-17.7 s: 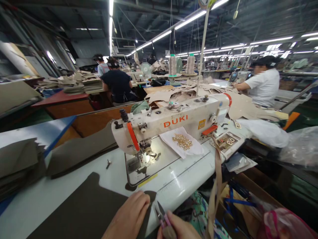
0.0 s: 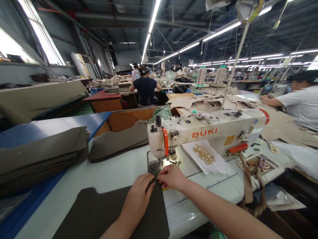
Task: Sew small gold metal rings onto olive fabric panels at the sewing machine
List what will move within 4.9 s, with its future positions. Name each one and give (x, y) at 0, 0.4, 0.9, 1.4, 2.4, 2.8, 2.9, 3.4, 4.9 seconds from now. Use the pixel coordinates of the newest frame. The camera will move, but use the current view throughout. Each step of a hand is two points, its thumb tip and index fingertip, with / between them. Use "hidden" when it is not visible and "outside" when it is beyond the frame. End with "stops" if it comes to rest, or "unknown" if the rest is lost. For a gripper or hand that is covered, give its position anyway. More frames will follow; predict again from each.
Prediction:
olive fabric panel: (117, 214) (115, 215) (115, 216) (116, 215) (117, 212) (117, 210) (117, 209) (119, 206) (118, 209)
left hand: (151, 183)/(155, 179) (155, 180)/(158, 183) (156, 179)/(159, 183) (156, 179)/(159, 182) stops
right hand: (159, 179)/(158, 182) (161, 180)/(158, 183) (163, 177)/(160, 180) (164, 180)/(163, 183) (168, 196)/(166, 193) (162, 199)/(164, 194) (161, 198)/(162, 196) (160, 197)/(162, 197) (162, 195)/(159, 189)

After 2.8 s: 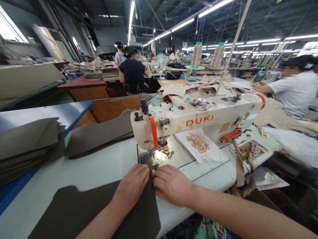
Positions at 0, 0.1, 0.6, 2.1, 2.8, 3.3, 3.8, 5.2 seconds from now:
olive fabric panel: (99, 211) (100, 210) (102, 207) (101, 211) (98, 213) (102, 207) (111, 186) (109, 191)
left hand: (147, 172)/(150, 177) (147, 172)/(150, 177) (148, 173)/(151, 175) (148, 172)/(151, 176) (148, 173)/(151, 175) (148, 171)/(152, 172) (150, 159)/(154, 161) (150, 156)/(153, 159)
right hand: (153, 192)/(155, 187) (152, 191)/(154, 189) (151, 190)/(153, 190) (153, 188)/(150, 182) (152, 183)/(153, 184) (153, 180)/(154, 180) (156, 167)/(156, 169) (157, 167)/(156, 166)

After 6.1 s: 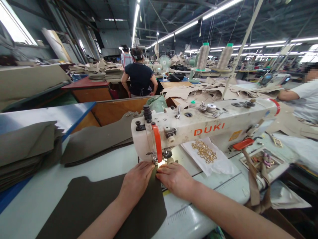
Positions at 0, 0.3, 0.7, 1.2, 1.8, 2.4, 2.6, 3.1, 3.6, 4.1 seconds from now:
right hand: (158, 179)/(158, 179) (158, 179)/(158, 180) (162, 175)/(158, 178) (168, 155)/(169, 160) (168, 154)/(168, 161) (159, 170)/(162, 173) (159, 171)/(161, 173) (158, 171)/(160, 172) (157, 170)/(157, 170) (159, 172)/(160, 174)

